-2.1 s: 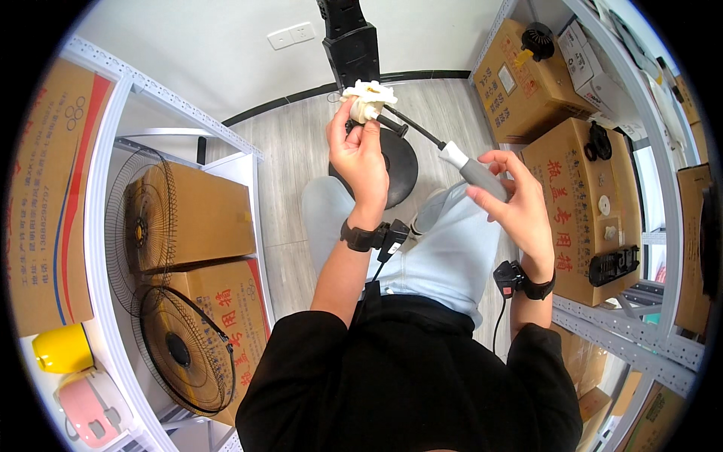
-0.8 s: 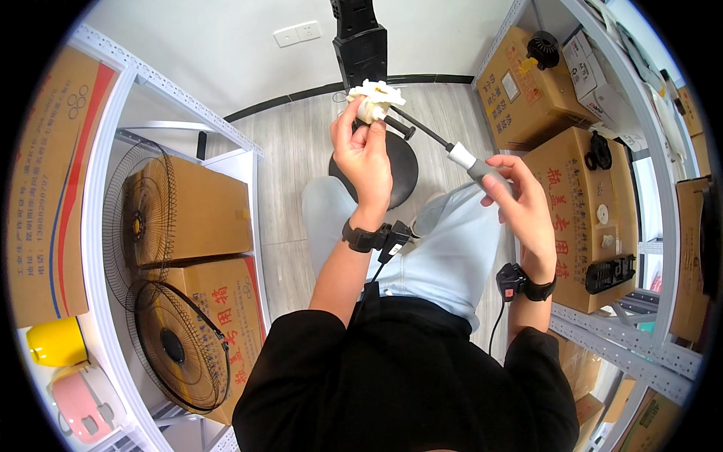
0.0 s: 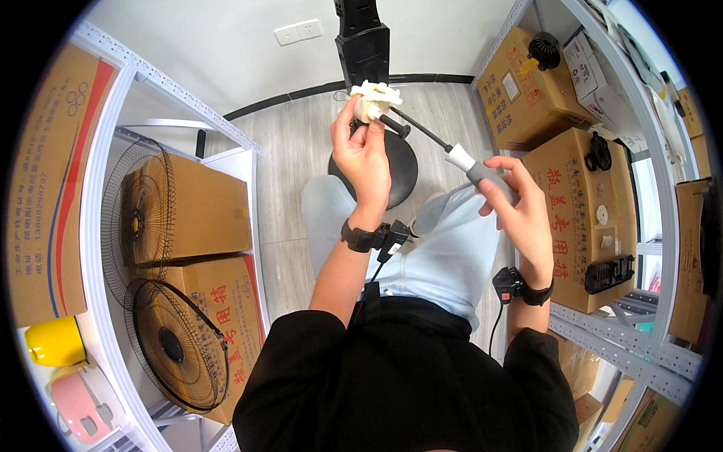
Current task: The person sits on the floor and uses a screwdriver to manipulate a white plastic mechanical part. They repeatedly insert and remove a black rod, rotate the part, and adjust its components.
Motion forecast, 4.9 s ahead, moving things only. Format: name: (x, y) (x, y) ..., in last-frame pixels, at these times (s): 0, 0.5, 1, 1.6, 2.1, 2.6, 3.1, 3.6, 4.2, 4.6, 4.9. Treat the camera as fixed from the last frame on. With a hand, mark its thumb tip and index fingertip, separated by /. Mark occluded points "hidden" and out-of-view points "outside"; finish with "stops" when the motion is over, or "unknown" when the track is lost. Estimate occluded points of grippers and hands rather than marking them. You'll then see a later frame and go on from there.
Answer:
screwdriver with grey and white handle: (461, 157) (461, 161) (456, 157) (456, 156) (453, 162) (448, 158) (447, 165) (442, 169) (445, 168) (446, 170) (455, 172)
right hand: (482, 187)/(489, 166) (483, 197)/(494, 171) (477, 196)/(490, 170) (477, 191)/(488, 168) (476, 190)/(487, 169) (467, 193)/(479, 167) (465, 182)/(458, 177) (462, 187)/(449, 179) (470, 175)/(455, 175) (473, 177)/(452, 181) (481, 182)/(461, 179)

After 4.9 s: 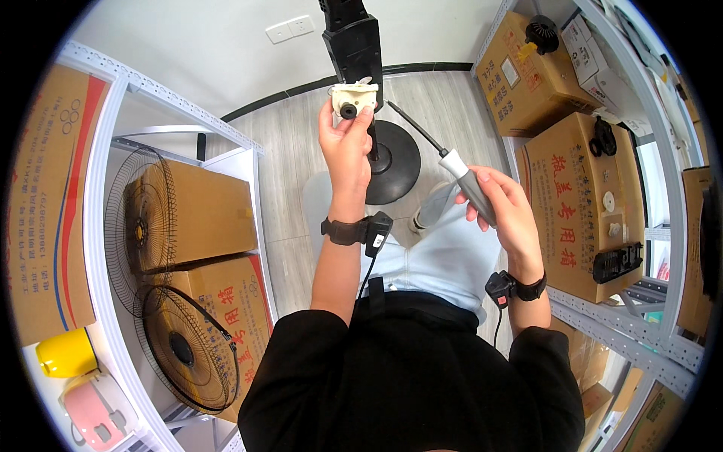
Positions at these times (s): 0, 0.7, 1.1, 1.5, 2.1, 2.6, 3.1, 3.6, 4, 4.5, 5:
white plastic gearbox with black rod: (354, 99) (353, 99) (352, 101) (353, 102) (360, 103) (366, 105) (365, 105) (368, 106) (363, 102) (334, 84) (331, 83)
screwdriver with grey and white handle: (454, 164) (454, 164) (453, 165) (453, 165) (449, 162) (455, 160) (450, 158) (454, 154) (449, 149) (428, 121) (422, 128)
left hand: (367, 108)/(345, 94) (365, 108)/(346, 97) (364, 110)/(345, 98) (363, 106)/(344, 96) (374, 110)/(344, 95) (376, 113)/(355, 97) (372, 117)/(353, 99) (373, 121)/(356, 99) (367, 117)/(352, 94) (339, 100)/(324, 78) (332, 101)/(318, 77)

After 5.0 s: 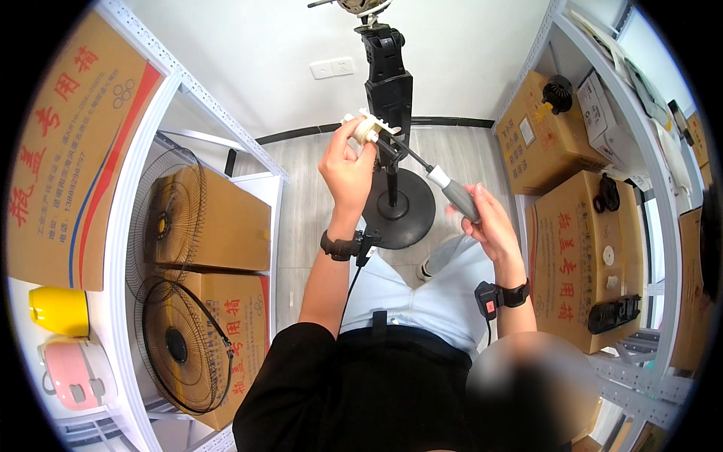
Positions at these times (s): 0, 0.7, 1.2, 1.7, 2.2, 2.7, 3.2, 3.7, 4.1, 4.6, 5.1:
white plastic gearbox with black rod: (368, 128) (373, 134) (373, 137) (358, 142) (350, 138) (353, 138) (363, 143) (360, 143) (348, 140) stops
screwdriver with grey and white handle: (439, 177) (442, 180) (444, 181) (440, 196) (421, 208) (418, 206) (431, 206) (434, 205) (427, 204) stops
left hand: (366, 144)/(358, 121) (373, 148)/(364, 127) (373, 151)/(363, 129) (362, 147)/(357, 139) (351, 144)/(351, 136) (356, 143)/(355, 135) (367, 148)/(364, 143) (369, 147)/(354, 139) (357, 141)/(343, 139) stops
right hand: (466, 194)/(461, 189) (469, 198)/(460, 201) (463, 203)/(463, 192) (460, 220)/(470, 207) (443, 232)/(453, 211) (439, 230)/(450, 210) (455, 227)/(460, 211) (456, 228)/(462, 213) (450, 226)/(457, 209) stops

